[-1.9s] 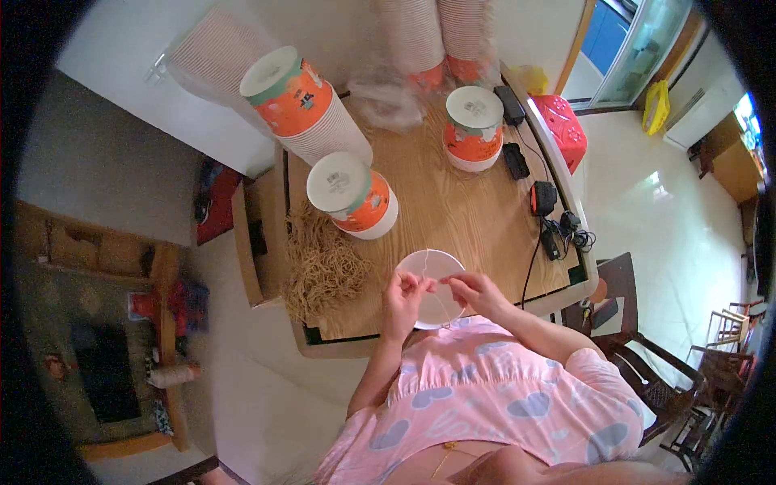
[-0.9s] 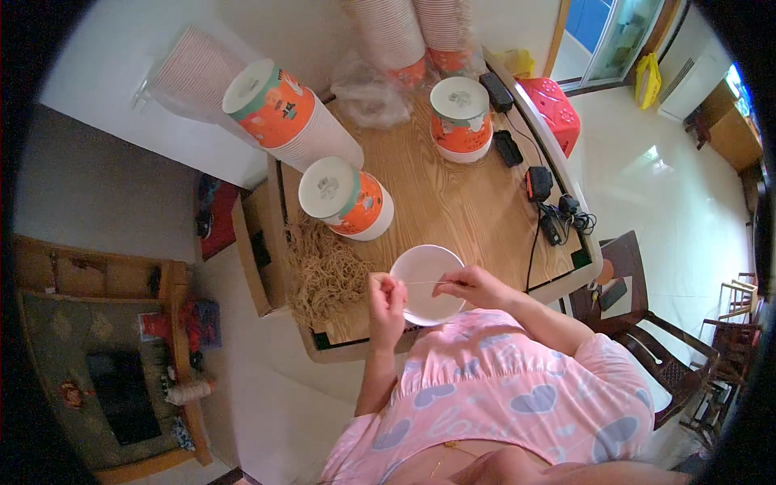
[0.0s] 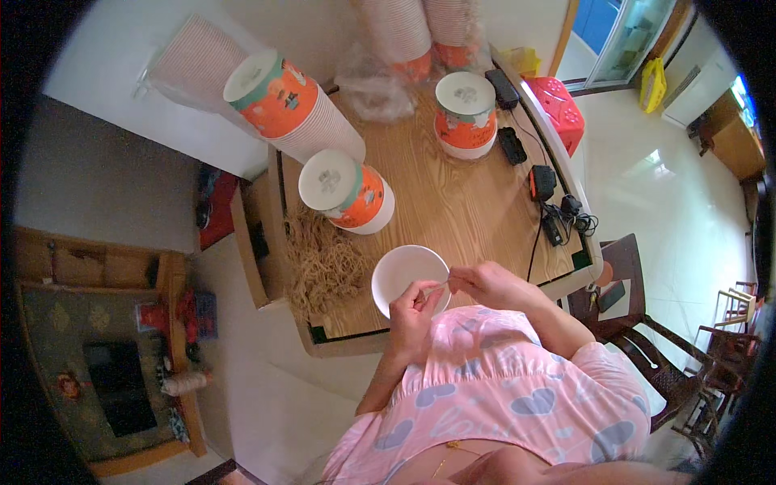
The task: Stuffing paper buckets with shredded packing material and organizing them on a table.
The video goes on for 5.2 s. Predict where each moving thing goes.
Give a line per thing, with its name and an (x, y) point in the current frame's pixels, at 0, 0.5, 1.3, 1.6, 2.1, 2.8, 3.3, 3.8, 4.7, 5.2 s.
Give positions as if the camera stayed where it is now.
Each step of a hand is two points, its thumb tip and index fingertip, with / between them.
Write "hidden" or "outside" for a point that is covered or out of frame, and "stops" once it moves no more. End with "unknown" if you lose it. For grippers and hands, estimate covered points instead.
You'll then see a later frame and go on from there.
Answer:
piece of tan twine: (441, 285) (445, 277) (435, 277) (442, 283) (439, 278) (437, 275) (425, 248) (424, 250) stops
left hand: (439, 294)/(432, 281) (449, 290)/(441, 270) (429, 290)/(427, 290) (436, 291)/(434, 281) (440, 282)/(436, 280) (434, 279)/(433, 276) (414, 258)/(414, 257) (415, 255)/(414, 256) (413, 252)/(413, 253) (413, 254)/(410, 242)
right hand: (455, 286)/(452, 284) (445, 298)/(446, 298) (455, 280)/(451, 270) (452, 285)/(447, 275) (449, 283)/(447, 276) (443, 278)/(447, 273) (436, 239)/(436, 238) (432, 241)/(430, 239) (421, 245)/(419, 246) (423, 235)/(425, 235)

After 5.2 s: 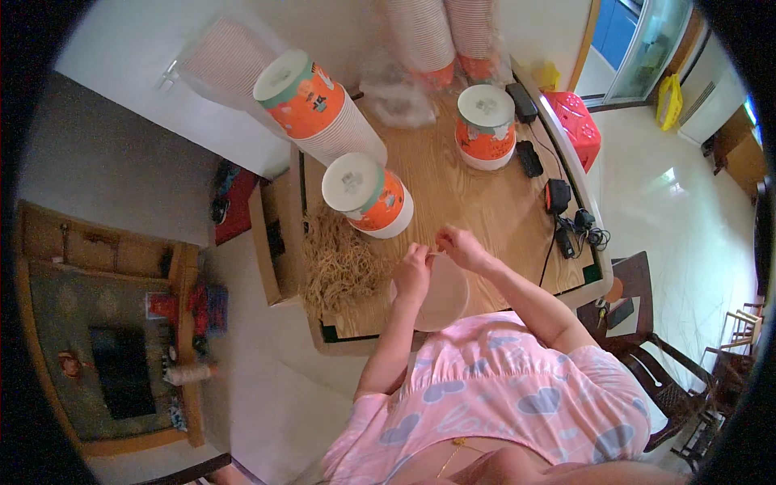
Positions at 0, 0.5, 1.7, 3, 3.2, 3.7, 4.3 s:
orange and white paper bucket: (432, 292) (479, 288) stops
piece of tan twine: (434, 253) (447, 257) (449, 258) (448, 261) (440, 259) stops
left hand: (428, 260)/(426, 247) (443, 263)/(441, 260) (448, 260)/(445, 256) (439, 261)/(442, 258) (436, 260)/(439, 257) (439, 262)/(438, 257) (436, 263)/(434, 261)
right hand: (440, 241)/(441, 242) (446, 237)/(449, 237) (450, 253)/(452, 250) (451, 255)/(449, 250) (447, 259)/(447, 255) (445, 258)/(446, 254) (444, 262)/(446, 261)

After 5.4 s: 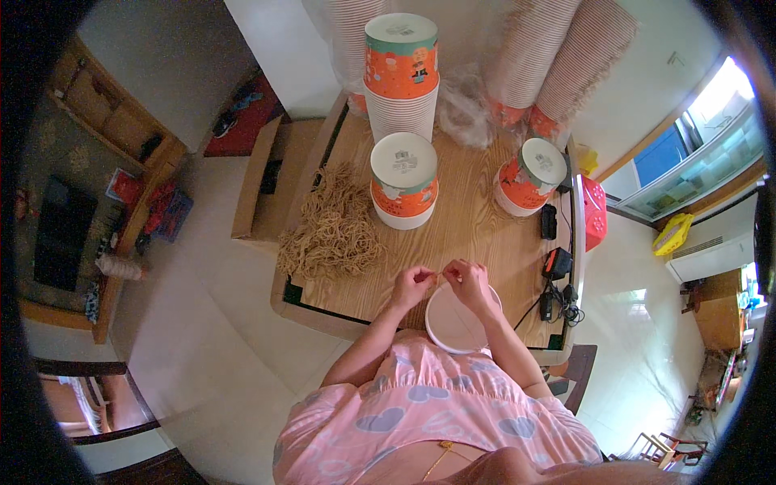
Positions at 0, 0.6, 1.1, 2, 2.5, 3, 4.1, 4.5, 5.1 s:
piece of tan twine: (439, 274) (436, 277) (436, 278) (460, 279) (460, 274) (457, 269) (465, 274) (461, 283) (466, 275)
left hand: (434, 276)/(434, 274) (429, 276)/(432, 277) (428, 280)/(430, 279) (445, 281)/(443, 275) (449, 280)/(444, 276) (451, 270)/(452, 266) (450, 276)/(450, 277) (451, 290)/(448, 285) (455, 286)/(452, 282)
right hand: (447, 274)/(448, 274) (442, 277)/(444, 276) (442, 276)/(444, 276) (460, 264)/(460, 265) (463, 261)/(465, 260) (462, 262)/(465, 262) (483, 264)/(485, 268) (483, 254)/(482, 249) (473, 265)/(476, 262)

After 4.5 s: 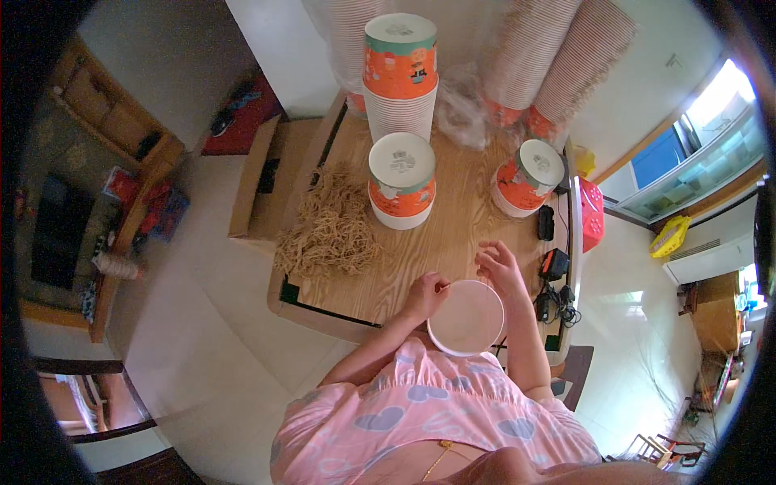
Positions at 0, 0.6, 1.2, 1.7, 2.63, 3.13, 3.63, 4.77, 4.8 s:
left hand: (449, 291)/(446, 285) (453, 286)/(450, 282) (458, 276)/(460, 275) (465, 287)/(464, 286) (457, 290)/(453, 287) (461, 277)/(461, 281) (462, 289)/(459, 286) (437, 281)/(434, 279) (438, 280)/(435, 277)
right hand: (481, 254)/(480, 249) (471, 265)/(473, 262) (467, 266)/(468, 265) (474, 261)/(475, 262) (469, 271)/(472, 271) (467, 271)/(468, 271) (471, 269)/(469, 267) (502, 274)/(501, 274) (500, 275)/(499, 274)

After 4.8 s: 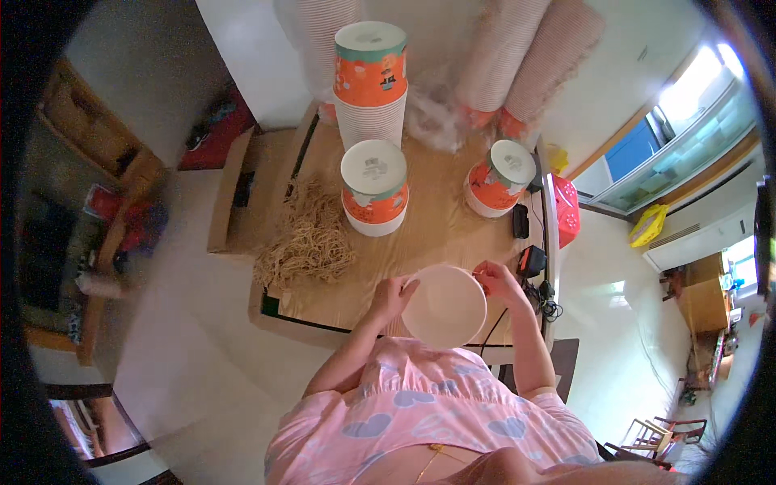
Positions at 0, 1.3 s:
orange and white paper bucket: (444, 306) (526, 157)
right hand: (476, 274)/(475, 274) (558, 174)/(555, 166)

